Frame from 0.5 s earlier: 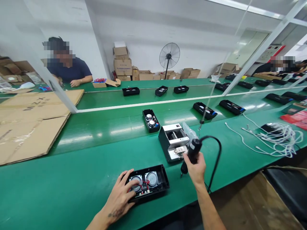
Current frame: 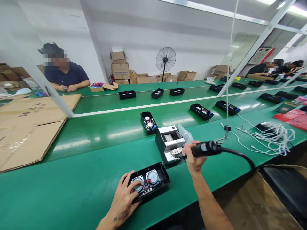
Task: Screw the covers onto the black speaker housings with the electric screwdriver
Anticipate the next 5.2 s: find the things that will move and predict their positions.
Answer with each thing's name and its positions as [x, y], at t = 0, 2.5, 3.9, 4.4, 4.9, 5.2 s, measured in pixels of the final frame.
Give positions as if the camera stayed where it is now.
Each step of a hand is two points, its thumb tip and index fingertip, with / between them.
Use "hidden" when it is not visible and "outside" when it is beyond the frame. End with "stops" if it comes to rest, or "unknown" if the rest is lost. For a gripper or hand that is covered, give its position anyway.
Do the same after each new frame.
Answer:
black speaker housing: [148, 181] [143, 178] [136, 179] [134, 175] [135, 181] [102, 171]
black electric screwdriver: [202, 149] [185, 181] [158, 178] [155, 186] [173, 181] [194, 160]
left hand: [141, 197]/[138, 197] [144, 198]/[140, 196] [147, 194]/[147, 187] [146, 193]/[148, 184] [140, 192]/[140, 192] [115, 182]/[113, 176]
right hand: [186, 144]/[193, 144] [174, 172]/[180, 164] [141, 182]/[145, 174] [136, 191]/[138, 187] [150, 182]/[155, 176] [183, 156]/[188, 153]

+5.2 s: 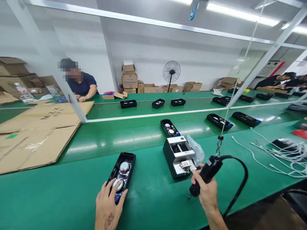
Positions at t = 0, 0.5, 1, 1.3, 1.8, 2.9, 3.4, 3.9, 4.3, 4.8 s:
black speaker housing: [121, 176] [129, 172] [125, 133] [121, 136] [127, 135] stops
black electric screwdriver: [206, 175] [199, 170] stops
left hand: [122, 190]/[120, 184] [110, 198]/[110, 199] [119, 144]/[120, 145] [108, 148]/[110, 146] [142, 171]/[144, 167] [144, 176]/[148, 173] [144, 176]/[147, 173] [145, 175]/[147, 174] stops
right hand: [194, 170]/[199, 167] [198, 188]/[207, 184] [168, 192]/[165, 189] [168, 193]/[166, 192] [147, 174]/[145, 176] [146, 174]/[144, 178] [146, 174]/[144, 178] [147, 173]/[144, 174] stops

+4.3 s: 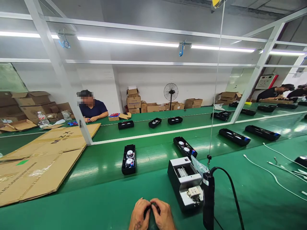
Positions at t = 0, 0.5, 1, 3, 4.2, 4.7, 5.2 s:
left hand: [149, 207]/[152, 207] [148, 207]/[152, 207] [144, 206]/[149, 201] outside/[126, 216] outside outside outside
right hand: [151, 203]/[149, 205] [152, 204]/[149, 206] [152, 203]/[149, 206] outside outside outside outside

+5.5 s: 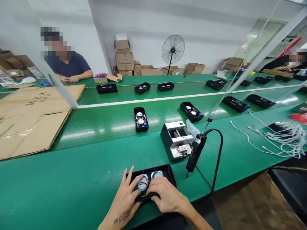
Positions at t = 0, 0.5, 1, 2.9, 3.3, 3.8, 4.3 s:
black speaker housing: [152, 181] [151, 171] [147, 172] [153, 175] [154, 177] [154, 173] [154, 172]
black electric screwdriver: [196, 153] [196, 153] [196, 153] [217, 150] [207, 158] [176, 182] [167, 184]
left hand: [136, 197]/[143, 193] [141, 188]/[140, 185] [142, 181]/[134, 175] [147, 191]/[143, 191] [148, 191]/[145, 191] [152, 190]/[153, 186] [150, 186]/[155, 182]
right hand: [153, 199]/[146, 198] [146, 183]/[141, 178] [143, 182]/[140, 171] [195, 143]/[200, 143] [188, 157]/[191, 148] [154, 185]/[159, 178] [146, 188]/[152, 183]

